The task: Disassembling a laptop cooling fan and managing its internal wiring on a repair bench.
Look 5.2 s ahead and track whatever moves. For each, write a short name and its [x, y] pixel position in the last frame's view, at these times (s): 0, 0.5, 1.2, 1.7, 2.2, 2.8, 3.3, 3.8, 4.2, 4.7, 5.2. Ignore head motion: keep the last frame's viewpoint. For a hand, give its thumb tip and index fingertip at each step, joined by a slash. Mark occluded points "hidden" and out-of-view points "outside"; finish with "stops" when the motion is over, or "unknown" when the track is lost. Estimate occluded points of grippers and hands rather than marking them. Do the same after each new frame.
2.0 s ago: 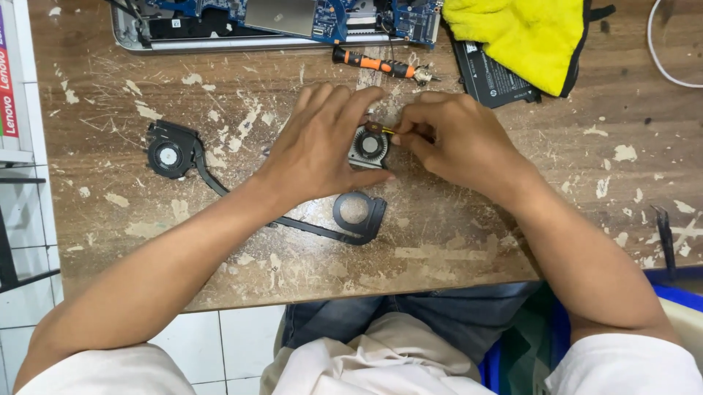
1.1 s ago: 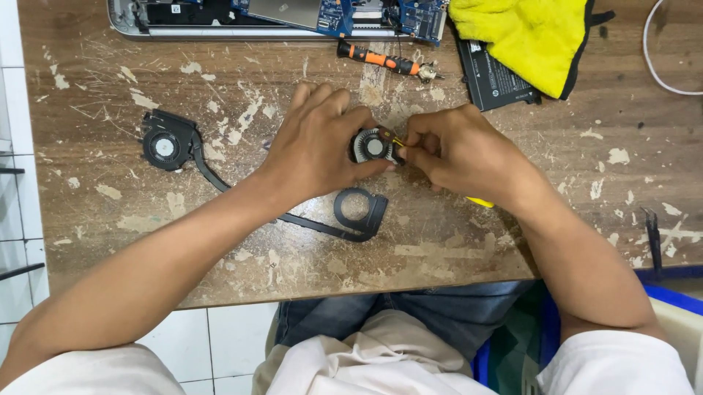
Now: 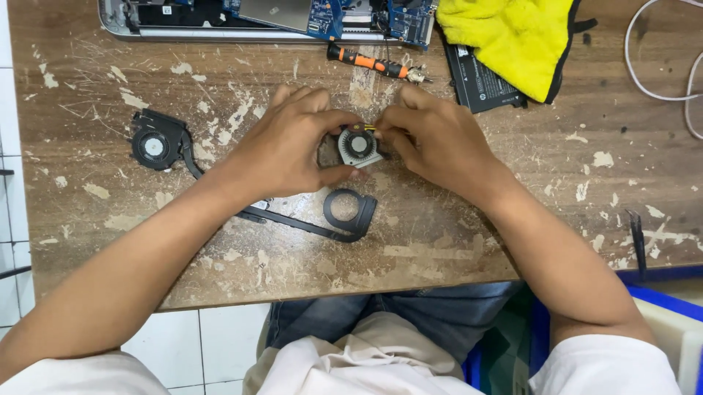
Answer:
small cooling fan on silver plate: [358, 146] [350, 128] [346, 126] [352, 126] [358, 124] stops
small yellow-handled brush: [371, 128] [363, 109] [368, 120] [370, 115] [378, 117] [384, 126] [380, 114] [385, 124] [383, 118] [382, 110] [384, 109]
left hand: [356, 185]/[360, 120] [341, 156]/[349, 97] [335, 152]/[345, 90] [345, 154]/[346, 106] [359, 153]/[346, 105] [363, 150]/[344, 105] [362, 152]/[346, 104] [361, 151]/[345, 106] [363, 152]/[350, 106] [365, 154]/[353, 106] [370, 159]/[364, 98]
right hand: [384, 134]/[382, 133] [405, 122]/[373, 108] [382, 138]/[371, 126] [392, 137]/[381, 135] [395, 143]/[388, 139] [399, 148]/[393, 144] [400, 139]/[393, 137] [404, 146]/[396, 144] [405, 138]/[396, 135] [415, 122]/[395, 125] [408, 111]/[394, 111]

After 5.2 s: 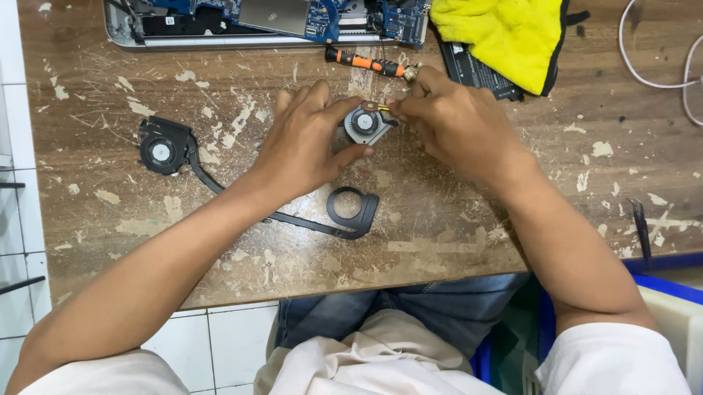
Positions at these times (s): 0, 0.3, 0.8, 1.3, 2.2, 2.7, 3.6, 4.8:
small cooling fan on silver plate: [364, 124] [365, 123] [365, 124] [364, 122] [364, 124] [363, 124] [328, 109] [354, 111]
small yellow-handled brush: [383, 108] [378, 106] [368, 107] [378, 106] [385, 123] [382, 122] [352, 111] [373, 107]
left hand: [371, 157]/[363, 98] [370, 155]/[364, 79] [371, 156]/[358, 71] [369, 156]/[357, 81] [367, 152]/[358, 104] [365, 154]/[357, 105] [332, 142]/[317, 91] [370, 140]/[347, 86]
right hand: [407, 109]/[392, 109] [407, 103]/[388, 106] [382, 109]/[379, 108] [408, 112]/[388, 108] [406, 153]/[406, 151] [393, 156]/[409, 159] [371, 140]/[375, 139] [387, 117]/[383, 127]

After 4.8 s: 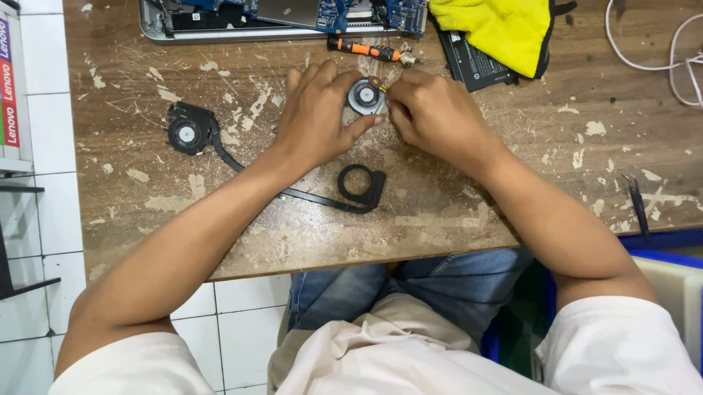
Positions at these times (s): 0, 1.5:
small yellow-handled brush: [383, 90] [402, 76]
left hand: [381, 122]/[359, 74] [370, 125]/[374, 70]
right hand: [396, 99]/[393, 109] [404, 83]/[398, 74]

